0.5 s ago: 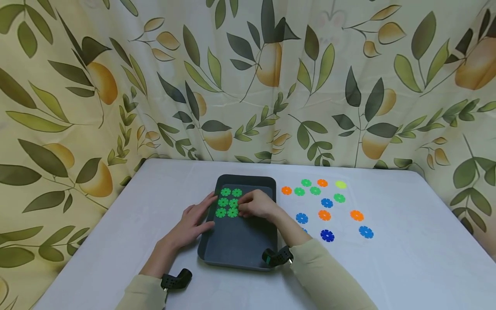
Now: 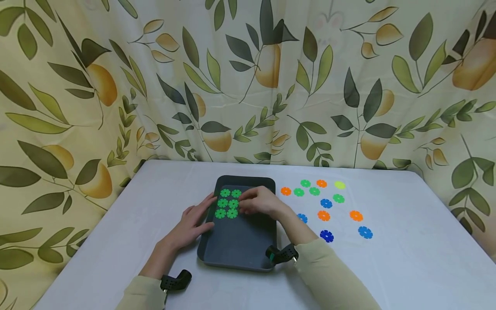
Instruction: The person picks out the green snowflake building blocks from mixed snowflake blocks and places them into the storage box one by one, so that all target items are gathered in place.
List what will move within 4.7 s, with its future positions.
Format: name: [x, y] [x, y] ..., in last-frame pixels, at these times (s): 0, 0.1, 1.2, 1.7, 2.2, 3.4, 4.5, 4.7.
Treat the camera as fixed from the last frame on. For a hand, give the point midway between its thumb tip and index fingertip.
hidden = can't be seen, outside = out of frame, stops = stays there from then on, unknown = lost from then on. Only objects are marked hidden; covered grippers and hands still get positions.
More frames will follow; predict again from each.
right hand: [248, 201] [250, 199] [284, 187] [303, 186] [323, 185] [343, 186] [345, 195] [345, 195]

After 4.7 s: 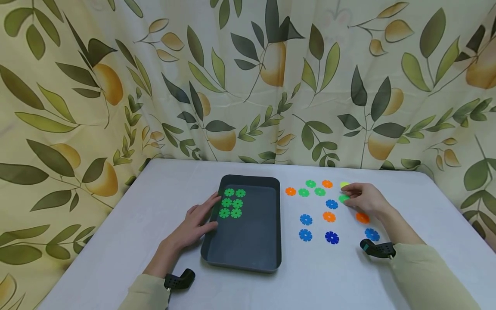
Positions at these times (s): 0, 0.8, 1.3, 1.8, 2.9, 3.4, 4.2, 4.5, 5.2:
green snowflake block: [344, 199] [344, 200] [344, 200] [343, 199] [320, 192] [296, 191] [258, 196] [246, 202] [229, 217]
right hand: [351, 196] [351, 198] [350, 200] [350, 198] [326, 190] [304, 189] [267, 193] [256, 200] [239, 213]

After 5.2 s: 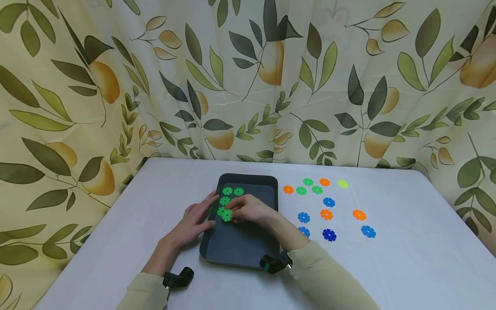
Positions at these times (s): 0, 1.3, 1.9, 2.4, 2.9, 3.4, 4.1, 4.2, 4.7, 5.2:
green snowflake block: [227, 215] [219, 222] stops
right hand: [237, 211] [232, 218] [234, 217] [239, 205] [250, 196] [270, 184] [297, 177] [301, 177] [314, 177] [321, 178]

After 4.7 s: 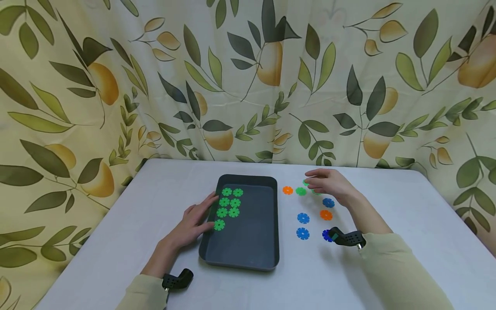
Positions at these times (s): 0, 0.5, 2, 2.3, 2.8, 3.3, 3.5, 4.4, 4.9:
green snowflake block: [316, 191] [316, 191] [316, 190] [316, 190] [316, 190] [315, 191] [315, 191] [297, 188] [276, 189]
right hand: [314, 178] [321, 178] [325, 186] [324, 187] [324, 189] [323, 190] [323, 189] [305, 187] [286, 187]

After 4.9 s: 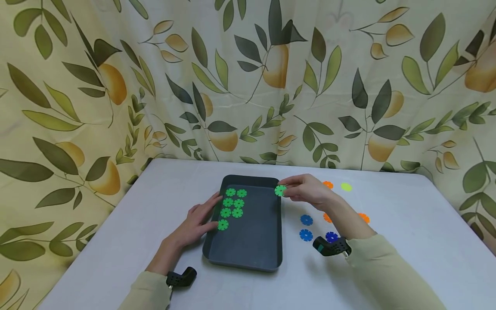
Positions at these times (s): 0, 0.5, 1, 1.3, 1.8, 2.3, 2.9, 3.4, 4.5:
green snowflake block: [281, 190] [260, 196] [241, 210] [237, 218] [234, 222] stops
right hand: [290, 188] [268, 194] [251, 208] [247, 215] [245, 218] [248, 217] [250, 213] [261, 200] [301, 178]

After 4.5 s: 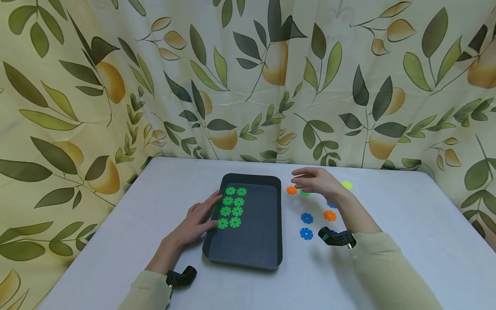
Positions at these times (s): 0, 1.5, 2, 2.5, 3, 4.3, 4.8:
green snowflake block: [305, 193] [305, 193] [304, 191] [305, 190] [304, 190] [288, 181] [267, 181]
right hand: [301, 177] [314, 184] [313, 187] [313, 189] [312, 189] [296, 179] [277, 180]

